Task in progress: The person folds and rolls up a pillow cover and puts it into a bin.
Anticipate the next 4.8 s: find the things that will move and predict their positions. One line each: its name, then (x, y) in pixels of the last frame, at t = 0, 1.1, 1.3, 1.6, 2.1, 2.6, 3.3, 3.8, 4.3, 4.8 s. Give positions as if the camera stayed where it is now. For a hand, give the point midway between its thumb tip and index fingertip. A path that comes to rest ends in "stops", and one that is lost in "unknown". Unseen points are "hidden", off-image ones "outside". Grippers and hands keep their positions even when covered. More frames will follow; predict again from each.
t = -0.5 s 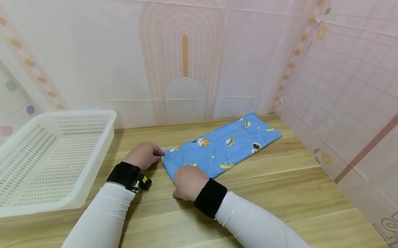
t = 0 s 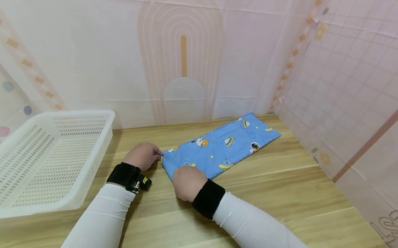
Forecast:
left hand: (153, 155) (158, 147) (162, 146) (166, 146) (164, 149) (162, 152) (163, 149) (169, 144) (173, 143) (173, 144)
right hand: (173, 188) (178, 179) (180, 177) (181, 172) (183, 171) (180, 179) (184, 177) (188, 171) (188, 167) (190, 163)

